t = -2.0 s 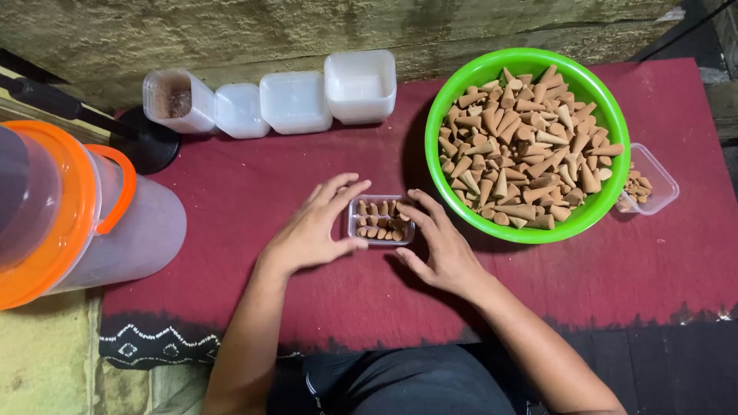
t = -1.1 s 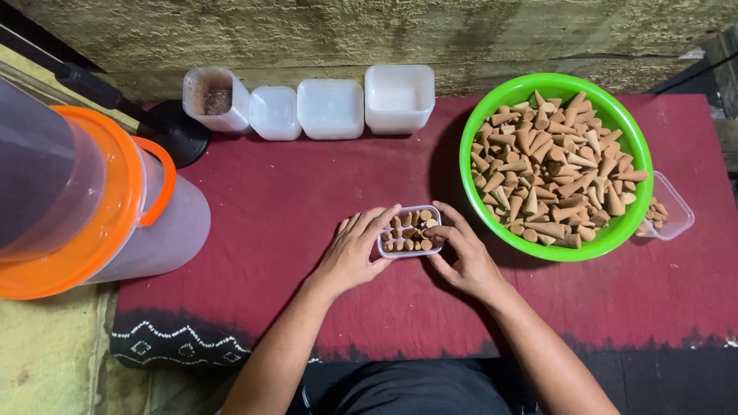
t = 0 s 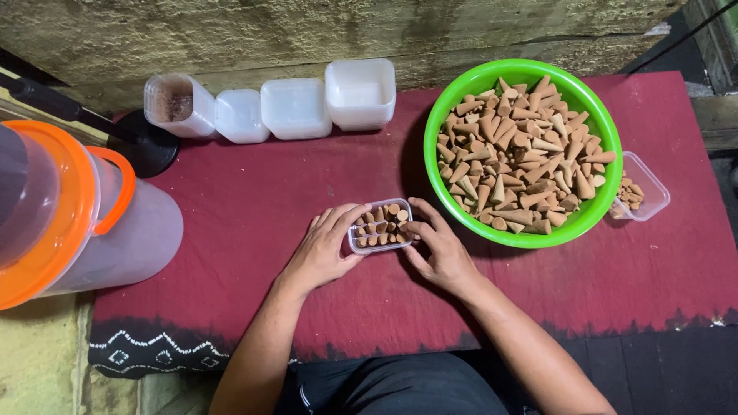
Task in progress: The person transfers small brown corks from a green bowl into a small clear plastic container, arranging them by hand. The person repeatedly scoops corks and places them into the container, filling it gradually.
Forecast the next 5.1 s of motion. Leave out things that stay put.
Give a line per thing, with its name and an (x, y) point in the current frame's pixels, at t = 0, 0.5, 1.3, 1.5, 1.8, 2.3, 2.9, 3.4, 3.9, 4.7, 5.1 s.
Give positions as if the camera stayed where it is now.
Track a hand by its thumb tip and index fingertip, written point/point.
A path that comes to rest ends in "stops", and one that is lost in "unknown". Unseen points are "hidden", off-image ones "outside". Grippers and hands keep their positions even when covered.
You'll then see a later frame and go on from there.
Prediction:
brown cone-shaped cork: hidden hidden hidden hidden hidden hidden (509, 155) (372, 201) hidden hidden hidden
left hand: (360, 259)/(370, 208) (367, 261)/(370, 202) (415, 214)/(427, 213) (474, 180)/(485, 162) (493, 172)/(495, 155) (496, 164)/(495, 160) (507, 166)/(525, 139) (373, 205)/(373, 192) (361, 230)/(358, 225) stops
right hand: (404, 244)/(401, 228) (402, 245)/(404, 225) (517, 201)/(519, 190) (538, 173)/(542, 161) (528, 171)/(538, 143) (530, 165)/(545, 153) (566, 149)/(582, 118) (483, 182)/(486, 165) (379, 224)/(380, 219) (390, 226)/(386, 223) (387, 230)/(379, 221)

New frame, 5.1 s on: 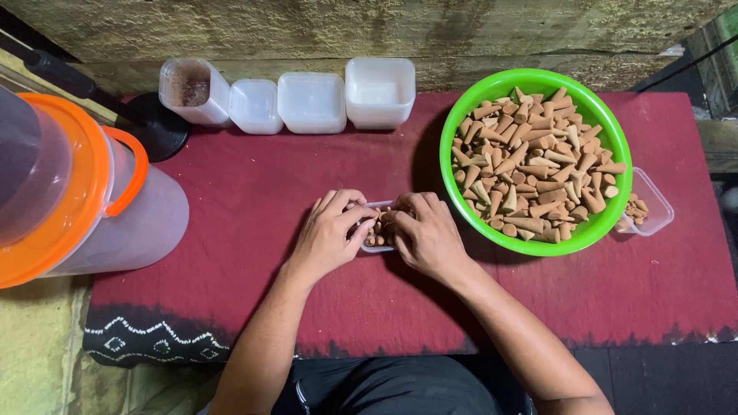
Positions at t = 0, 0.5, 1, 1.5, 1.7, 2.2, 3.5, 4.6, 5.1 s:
left hand: (370, 224)/(371, 218) (369, 225)/(343, 243) (450, 180)/(462, 178) (503, 174)/(507, 151) (504, 171)/(510, 155) (511, 159)/(522, 145) (391, 222)/(390, 219) (375, 216)/(377, 212) (346, 198)/(352, 203)
right hand: (398, 227)/(390, 218) (426, 239)/(422, 235) (507, 182)/(512, 166) (581, 178)/(588, 172) (578, 180)/(585, 174) (589, 175)/(594, 160) (402, 219)/(399, 212) (412, 222)/(404, 218) (433, 236)/(430, 234)

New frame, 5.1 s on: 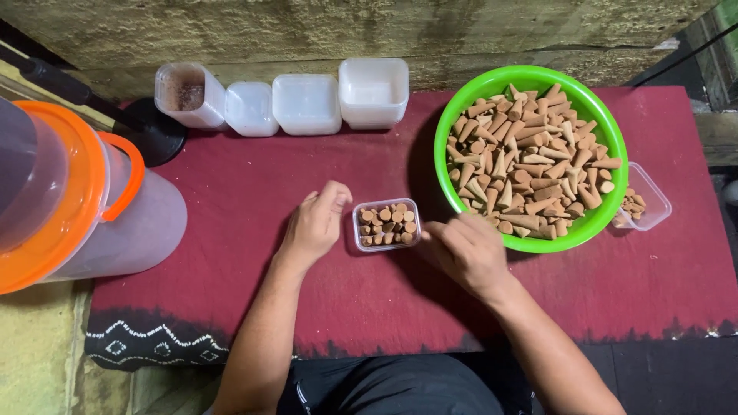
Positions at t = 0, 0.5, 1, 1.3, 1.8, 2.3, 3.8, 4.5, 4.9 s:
brown cone-shaped cork: hidden hidden hidden hidden (430, 195) (347, 192) (367, 232) hidden hidden
left hand: (342, 198)/(348, 202) (407, 191)/(419, 187) (486, 219)/(494, 191) (490, 195)/(486, 193) (411, 191)/(442, 194) (349, 199)/(351, 187) (371, 244)/(369, 232) (365, 234)/(364, 229) (364, 242)/(362, 241)
right hand: (428, 234)/(425, 232) (571, 193)/(573, 183) (564, 198)/(567, 181) (564, 197)/(568, 181) (523, 190)/(526, 177) (538, 178)/(518, 156) (389, 234)/(392, 224) (382, 237)/(383, 229) (382, 236)/(381, 231)

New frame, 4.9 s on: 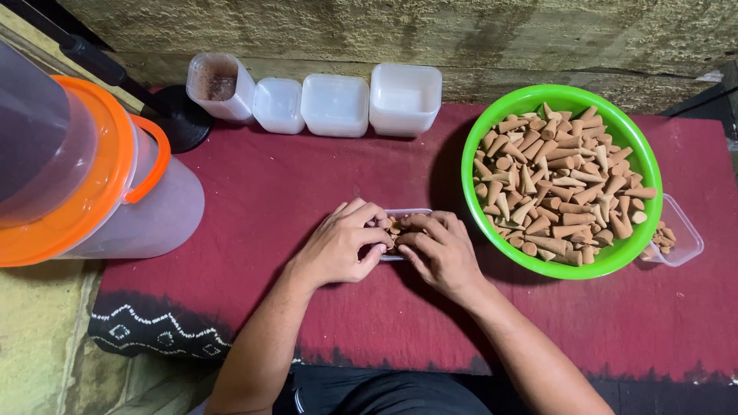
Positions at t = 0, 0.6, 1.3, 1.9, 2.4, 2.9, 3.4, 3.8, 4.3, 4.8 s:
brown cone-shaped cork: hidden hidden hidden hidden (553, 133) (410, 180) (378, 184) (384, 195) (401, 226) hidden
left hand: (383, 250)/(381, 249) (383, 236)/(365, 242) (408, 211)/(426, 225) (580, 166)/(576, 165) (551, 141)/(563, 124) (404, 183)/(417, 165) (373, 190)/(383, 176) (378, 200)/(389, 187) (399, 232)/(401, 223) (407, 245)/(404, 235)
right hand: (402, 246)/(402, 240) (408, 249)/(409, 244) (580, 257)/(572, 242) (623, 183)/(627, 169) (617, 183)/(629, 169) (604, 180)/(608, 167) (550, 165)/(537, 144) (517, 156)/(514, 139) (447, 241)/(445, 220) (417, 244)/(416, 236)

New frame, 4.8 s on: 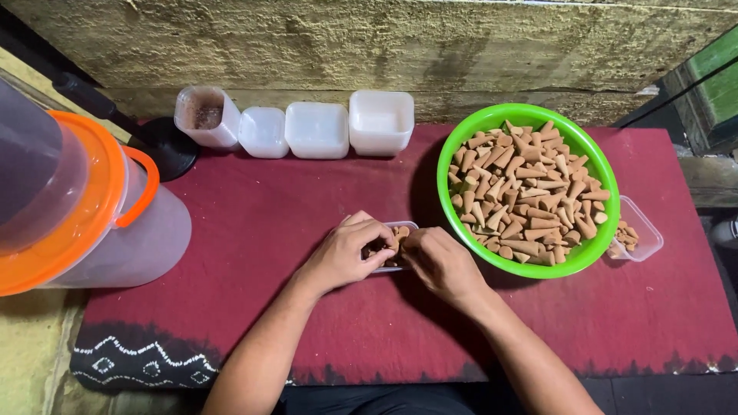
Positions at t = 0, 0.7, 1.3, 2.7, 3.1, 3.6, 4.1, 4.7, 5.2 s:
left hand: (393, 255)/(390, 245) (383, 249)/(383, 242) (389, 262)/(390, 259) (380, 254)/(387, 230) (384, 248)/(377, 245) (418, 231)/(431, 230) (491, 192)/(484, 176) (499, 206)/(496, 197) (418, 210)/(435, 199)
right hand: (403, 254)/(401, 246) (395, 257)/(400, 250) (404, 256)/(401, 251) (414, 258)/(400, 255) (417, 259)/(403, 256) (533, 215)/(534, 210) (570, 207)/(561, 200) (534, 213)/(530, 192) (511, 204)/(522, 205)

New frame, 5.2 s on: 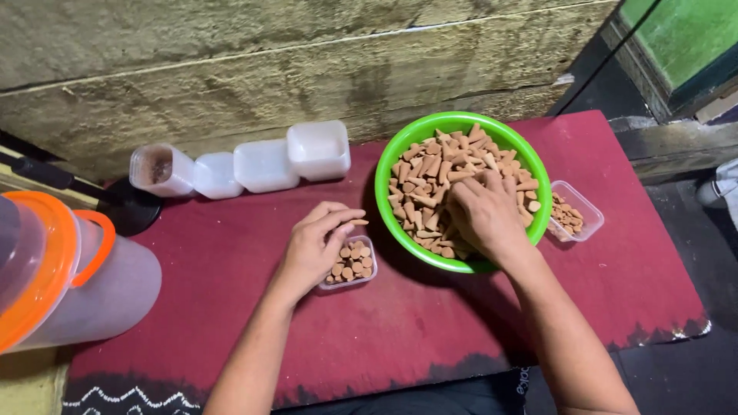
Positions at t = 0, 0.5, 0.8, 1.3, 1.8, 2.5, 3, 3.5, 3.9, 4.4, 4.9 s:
brown cone-shaped cork: (359, 222) (317, 245) (322, 253) (317, 251) hidden hidden hidden hidden hidden hidden hidden
brown cone-shaped cork: hidden hidden hidden hidden hidden hidden hidden hidden (398, 216) (349, 250) (333, 251)
left hand: (351, 225)/(364, 213) (316, 253)/(317, 238) (318, 261)/(317, 251) (314, 261)/(312, 255) (320, 279)/(317, 272) (323, 288)/(322, 284) (321, 256)/(333, 257) (418, 224)/(417, 212) (394, 222)/(391, 214) (343, 256)/(341, 251) (310, 277)/(318, 264)
right hand: (449, 204)/(458, 203) (424, 229)/(421, 224) (350, 268)/(348, 262) (339, 265)/(339, 264) (353, 263)/(344, 260) (352, 262)/(344, 260) (410, 274)/(406, 265) (450, 232)/(445, 225) (451, 236)/(446, 228) (353, 257)/(344, 241) (339, 254)/(333, 238)

